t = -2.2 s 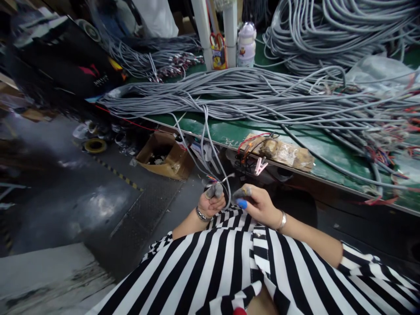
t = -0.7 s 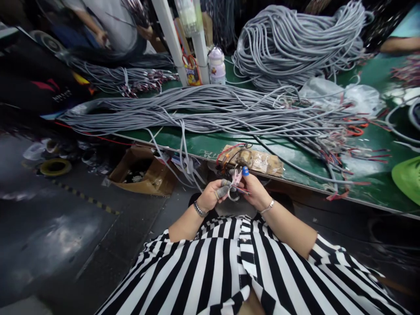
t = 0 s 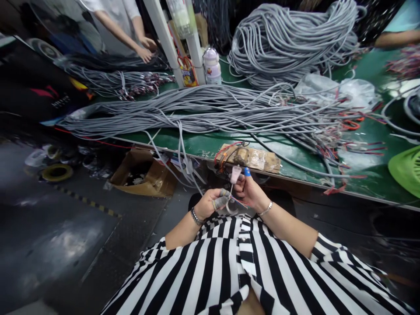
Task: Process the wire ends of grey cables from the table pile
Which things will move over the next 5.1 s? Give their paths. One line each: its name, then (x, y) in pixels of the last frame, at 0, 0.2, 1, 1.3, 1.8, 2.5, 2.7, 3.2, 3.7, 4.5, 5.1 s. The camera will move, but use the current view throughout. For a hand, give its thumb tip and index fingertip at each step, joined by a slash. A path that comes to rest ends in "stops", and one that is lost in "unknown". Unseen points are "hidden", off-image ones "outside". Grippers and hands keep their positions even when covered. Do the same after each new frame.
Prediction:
grey cable: (190, 171) (191, 174) (183, 187) (184, 186) (179, 189) (167, 189) (163, 190) (176, 182) (180, 173) (182, 176) (176, 188)
left hand: (228, 200)/(229, 203) (226, 214)/(227, 218) (225, 205)/(223, 207) (215, 195)/(215, 198) (215, 198)/(213, 197) (216, 203)/(217, 198) (215, 203)/(216, 199) (214, 196)/(219, 195) (228, 190)/(230, 192) (223, 207)/(225, 208) (213, 197)/(210, 198)
right hand: (245, 166)/(240, 180) (246, 170)/(239, 182) (226, 199)/(228, 199) (228, 208)/(225, 210) (234, 201)/(234, 200) (229, 201)/(227, 199) (229, 200)/(229, 201) (248, 175)/(242, 191) (238, 168)/(236, 180) (241, 173)/(236, 185) (231, 194)/(227, 194)

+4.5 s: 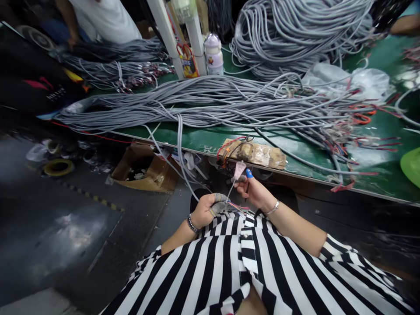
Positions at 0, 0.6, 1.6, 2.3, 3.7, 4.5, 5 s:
grey cable: (183, 172) (177, 184) (181, 185) (179, 185) (182, 183) stops
left hand: (226, 204)/(228, 204) (215, 194)/(212, 195) (221, 194)/(221, 193) (226, 195)/(224, 198) (224, 197)/(223, 198) (224, 195)/(222, 197) (228, 211)/(227, 200)
right hand: (245, 169)/(239, 181) (234, 190)/(230, 191) (227, 201)/(225, 200) (235, 195)/(229, 190) (229, 198)/(235, 192) (232, 191)/(228, 187) (226, 195)/(229, 192)

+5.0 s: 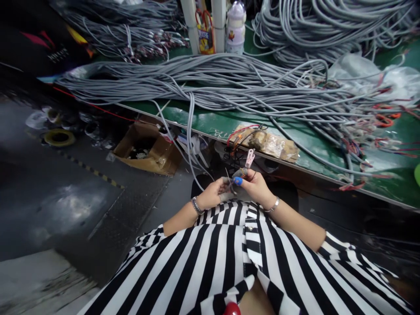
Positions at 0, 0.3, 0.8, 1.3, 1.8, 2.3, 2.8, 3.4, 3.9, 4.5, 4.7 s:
grey cable: (190, 163) (191, 163) (149, 144) (157, 148) (191, 157) (190, 161) (182, 155) (166, 145) (173, 146) (174, 149) (174, 151)
left hand: (233, 196)/(232, 187) (235, 196)/(228, 203) (225, 187)/(232, 184) (230, 190)/(229, 190) (232, 187)/(235, 191) (229, 189)/(230, 194) (235, 192)/(234, 196) (233, 182)/(239, 177) (241, 170)/(244, 166) (241, 176)/(244, 174) (234, 188)/(238, 184)
right hand: (234, 180)/(236, 178) (241, 182)/(241, 179) (261, 172)/(259, 184) (237, 185)/(247, 190) (261, 169)/(260, 180) (235, 186)/(233, 171) (244, 183)/(246, 188) (263, 158)/(255, 171) (257, 150)/(252, 163) (260, 147)/(247, 161) (258, 154)/(246, 165)

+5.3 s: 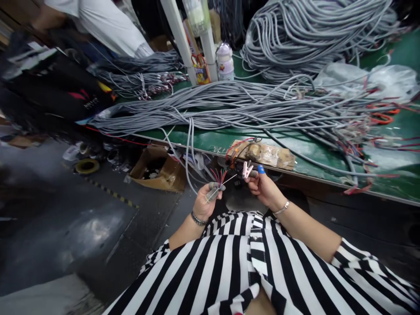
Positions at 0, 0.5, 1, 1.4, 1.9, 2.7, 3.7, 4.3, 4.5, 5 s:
grey cable: (187, 171) (174, 167) (176, 167) (176, 170) (189, 165) (193, 133) hidden hidden hidden hidden
grey cable: hidden hidden hidden hidden hidden hidden (198, 176) (194, 181) (196, 181) (190, 183)
left hand: (218, 191)/(218, 187) (237, 190)/(239, 185) (236, 193)/(238, 188) (231, 203)/(234, 196) (224, 184)/(228, 179) (241, 117)/(241, 115) (216, 204)/(216, 206) (224, 193)/(225, 197) (224, 195)/(225, 200) (224, 194)/(225, 196)
right hand: (258, 165)/(248, 177) (254, 162)/(249, 173) (253, 157)/(244, 169) (260, 161)/(255, 176) (262, 173)/(259, 180) (287, 155)/(282, 155) (241, 200)/(238, 194) (222, 195)/(224, 196) (225, 194)/(227, 194) (232, 198)/(230, 196)

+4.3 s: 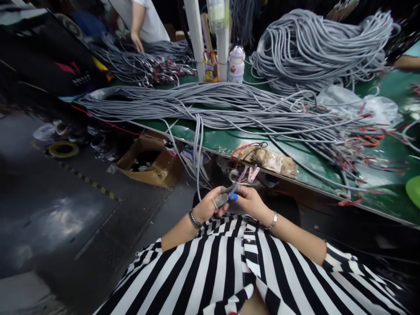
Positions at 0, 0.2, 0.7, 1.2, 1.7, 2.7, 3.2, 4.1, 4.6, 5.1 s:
grey cable: (198, 179) (201, 179) (194, 180) (194, 180) (196, 177) (200, 172) (201, 168) (201, 169) (191, 178) (209, 165)
left hand: (230, 195)/(228, 198) (229, 196)/(228, 202) (230, 195)/(228, 197) (237, 197)/(233, 195) (234, 194)/(231, 191) (224, 192)/(222, 191) (219, 190)/(221, 194) (222, 194)/(222, 199) (228, 203)/(227, 202) (208, 191)/(209, 203)
right hand: (228, 196)/(229, 198) (231, 196)/(231, 196) (236, 200)/(234, 197) (243, 194)/(240, 191) (226, 220)/(229, 221) (229, 198)/(226, 195) (233, 204)/(227, 206) (233, 200)/(237, 205) (235, 195)/(240, 199) (224, 198)/(219, 190)

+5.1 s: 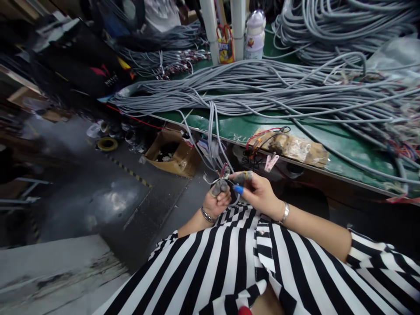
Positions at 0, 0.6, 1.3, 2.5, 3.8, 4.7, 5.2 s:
grey cable: (222, 153) (228, 161) (220, 163) (223, 156) stops
left hand: (221, 180)/(223, 192) (224, 190)/(224, 199) (227, 193)/(227, 190) (225, 176)/(227, 190) (230, 179)/(231, 187) stops
right hand: (237, 187)/(232, 179) (249, 190)/(249, 196) (260, 185)/(257, 193) (238, 183)/(247, 191) (238, 188)/(248, 193) (240, 183)/(249, 190) (238, 181)/(248, 189)

